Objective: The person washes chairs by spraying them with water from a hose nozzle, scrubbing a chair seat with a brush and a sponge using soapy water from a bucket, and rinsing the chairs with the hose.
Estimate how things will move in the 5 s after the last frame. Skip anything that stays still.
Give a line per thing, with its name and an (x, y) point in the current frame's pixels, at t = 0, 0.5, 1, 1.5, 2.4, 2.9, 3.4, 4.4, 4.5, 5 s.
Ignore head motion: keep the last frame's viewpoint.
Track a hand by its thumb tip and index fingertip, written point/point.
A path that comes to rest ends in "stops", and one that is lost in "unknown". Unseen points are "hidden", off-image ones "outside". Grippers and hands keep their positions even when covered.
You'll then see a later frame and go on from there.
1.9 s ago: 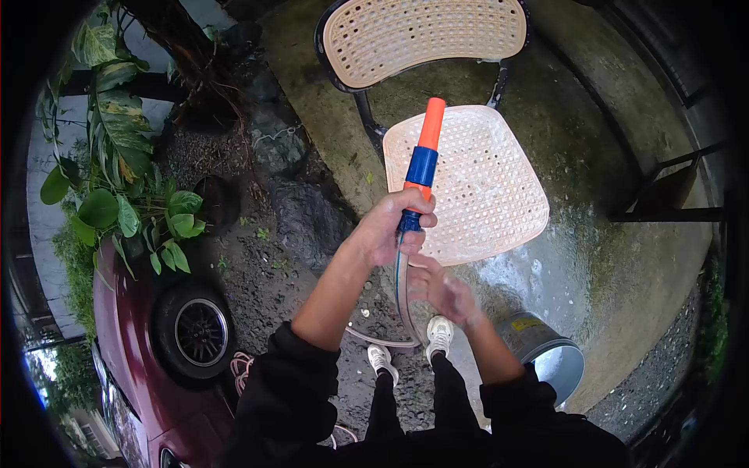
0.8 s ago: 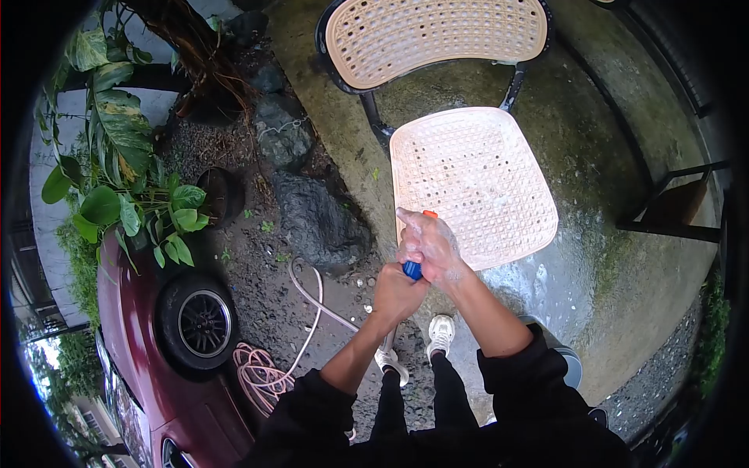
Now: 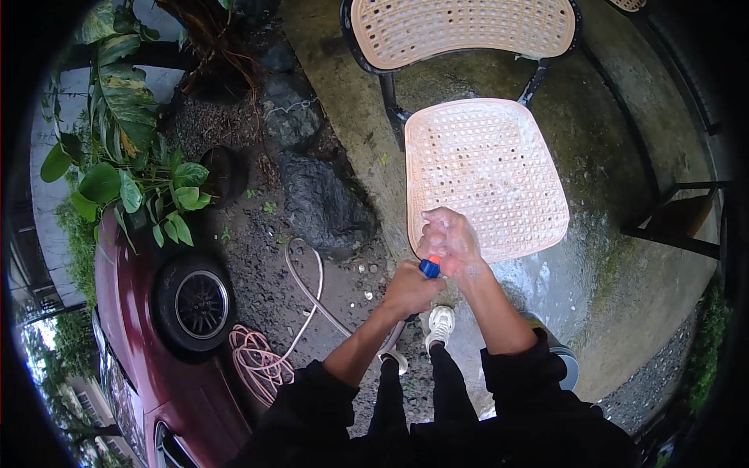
garden hose with orange and blue nozzle: (429, 269) (440, 246) (387, 150) (384, 87) (571, 120) (526, 113) (442, 116) (467, 115) (432, 121) (553, 97)
left hand: (437, 278)/(426, 287) (463, 261)/(452, 268) (415, 177)/(408, 178) (375, 116)/(360, 84) (520, 127)/(506, 120) (439, 268)/(435, 208) (426, 253)/(427, 211) (429, 237)/(437, 207) (431, 226)/(444, 202) (431, 246)/(431, 211)
right hand: (426, 212)/(447, 227) (435, 182)/(458, 202) (356, 101)/(364, 108) (420, 10)/(404, 18) (572, 177)/(580, 161) (544, 163)/(546, 148) (456, 176)/(462, 149) (477, 184)/(489, 154) (449, 195)/(461, 156) (557, 161)/(560, 145)

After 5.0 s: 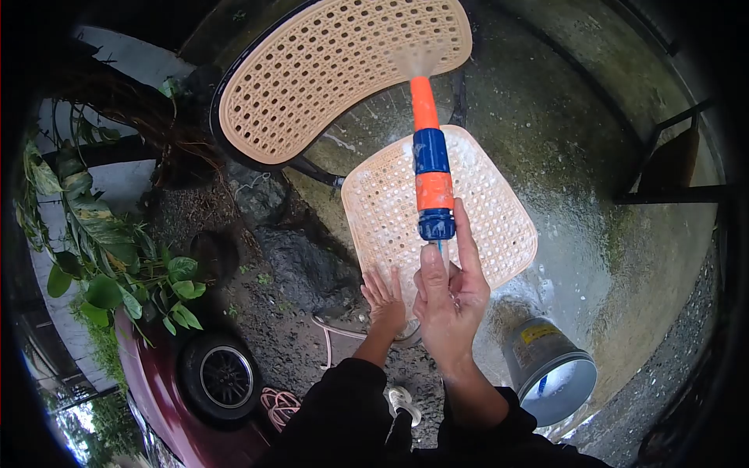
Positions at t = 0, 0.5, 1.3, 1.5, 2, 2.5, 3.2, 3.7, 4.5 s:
garden hose with orange and blue nozzle: (431, 154) (342, 148) (380, 132) (408, 132) (344, 152) (414, 250) (379, 346) (437, 372) (330, 327)
right hand: (439, 251)/(460, 208) (358, 235)/(379, 187) (383, 222)/(404, 181) (404, 219)/(435, 180) (370, 230)/(393, 186) (436, 291)/(449, 273) (388, 382)/(409, 370) (426, 408)/(445, 396) (532, 380)/(532, 379)

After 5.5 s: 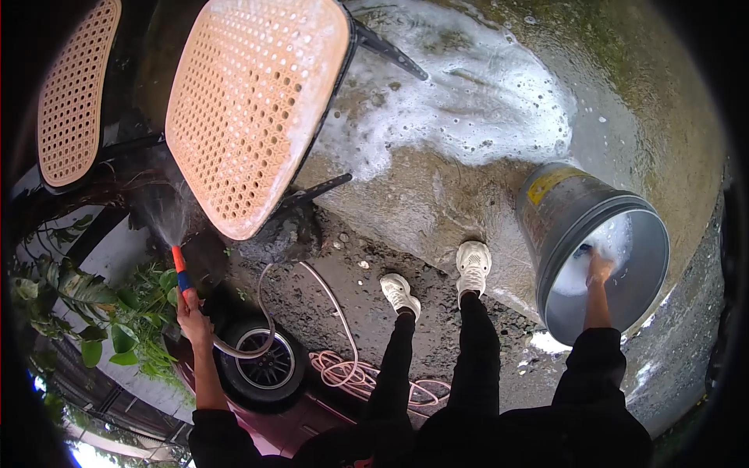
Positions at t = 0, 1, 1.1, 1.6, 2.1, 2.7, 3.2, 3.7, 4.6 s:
garden hose with orange and blue nozzle: (184, 281) (166, 266) (172, 269) (183, 273) (185, 262) (185, 241) (176, 246) (168, 259) (174, 260)
white scrub brush with blue bristles: (589, 253) (182, 135) (178, 117) (171, 150) (182, 122) (169, 166) (159, 146) (140, 229) (140, 255)
left hand: (187, 291)/(179, 286) (171, 281)/(167, 270) (176, 284)/(170, 272) (192, 300)/(182, 273) (194, 291)/(187, 260) (195, 277)/(189, 243) (190, 286)/(179, 249) (178, 292)/(174, 259) (182, 288)/(181, 260)
right hand: (593, 255)/(598, 259) (199, 125)/(205, 70) (197, 116)/(201, 65) (221, 126)/(219, 75) (216, 90)/(240, 34) (219, 121)/(225, 73) (239, 88)/(253, 29) (267, 163)/(255, 102) (266, 186)/(252, 134)

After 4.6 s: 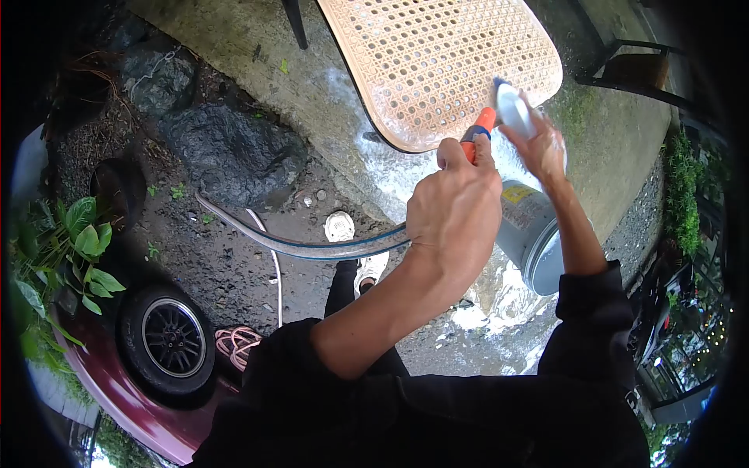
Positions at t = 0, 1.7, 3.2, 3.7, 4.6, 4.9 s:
garden hose with orange and blue nozzle: (476, 137) hidden (488, 126) (485, 131) (480, 140) (489, 154)
white scrub brush with blue bristles: (513, 110) (528, 82) (545, 101) (545, 100) (522, 99) (517, 96)
left hand: (476, 175)/(466, 140) (593, 78)/(572, 37) (476, 155)/(467, 120) (472, 158)/(463, 127) (470, 168)/(466, 135) (479, 184)/(473, 148)
right hand: (504, 130)/(521, 96) (512, 96)/(537, 73) (529, 90)/(560, 111) (543, 82)/(572, 91) (505, 106)/(532, 95) (499, 107)/(522, 88)

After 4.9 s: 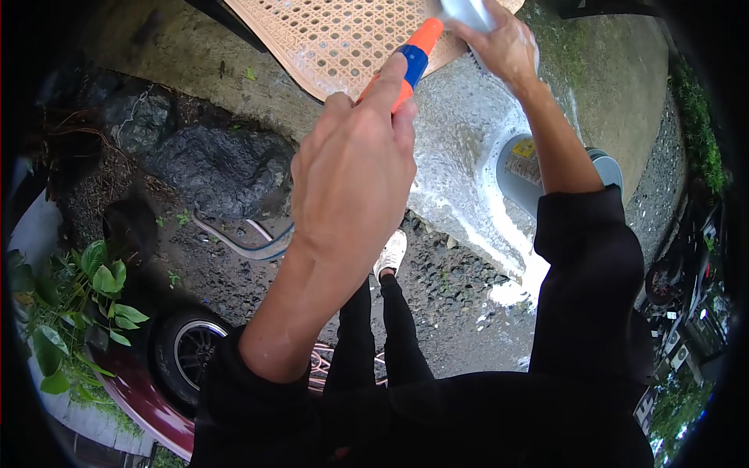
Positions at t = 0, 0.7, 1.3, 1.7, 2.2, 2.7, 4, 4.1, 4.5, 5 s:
garden hose with orange and blue nozzle: (410, 66) (350, 64) outside outside outside (103, 267) (155, 180) (144, 183) (129, 207) (129, 161)
white scrub brush with blue bristles: (467, 14) (480, 132) (497, 15) (491, 13) (484, 4) (607, 219) outside outside outside outside
left hand: (408, 109)/(390, 68) (332, 118)/(323, 78) (324, 25)/outside (347, 21)/outside (273, 15)/outside (106, 275)/(98, 270) (162, 189)/(142, 176) (153, 192)/(139, 185) (138, 213)/(128, 207) (133, 177)/(122, 167)
right hand: (448, 31)/(472, 5) (474, 111)/(528, 120) outside/(525, 1) outside outside (612, 204)/(613, 217) (439, 16)/outside outside outside outside

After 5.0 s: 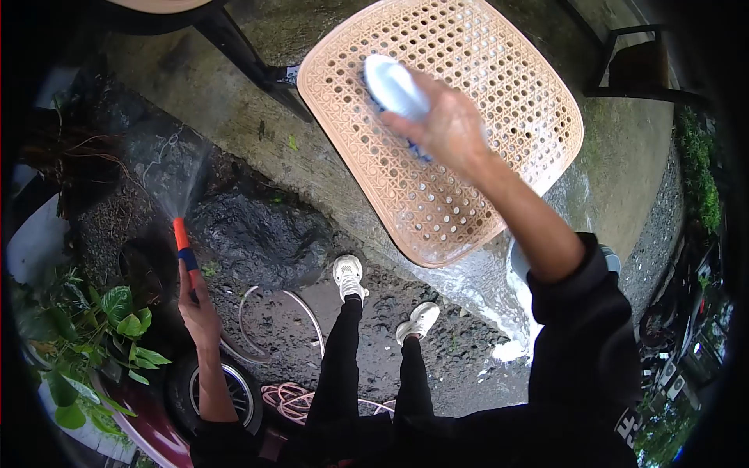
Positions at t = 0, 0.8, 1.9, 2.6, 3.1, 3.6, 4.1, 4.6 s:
garden hose with orange and blue nozzle: (187, 259) (173, 258) (254, 72) (223, 85) (190, 96) (197, 74) (211, 76) (292, 46)
white scrub brush with blue bristles: (397, 96) (449, 4) (413, 6) (337, 51) (327, 35) (323, 55) (330, 45) (471, 2)
left hand: (197, 279)/(179, 261) (179, 278)/(170, 261) (244, 113)/(252, 88) (213, 126)/(224, 101) (176, 142)/(188, 102) (186, 123)/(196, 81) (206, 120)/(210, 78) (297, 94)/(286, 50)
right hand: (388, 117)/(409, 71) (432, 12)/outside (406, 17)/outside (339, 73)/(341, 34) (320, 56)/(343, 22) (306, 79)/(339, 41) (317, 70)/(351, 37) (457, 11)/outside

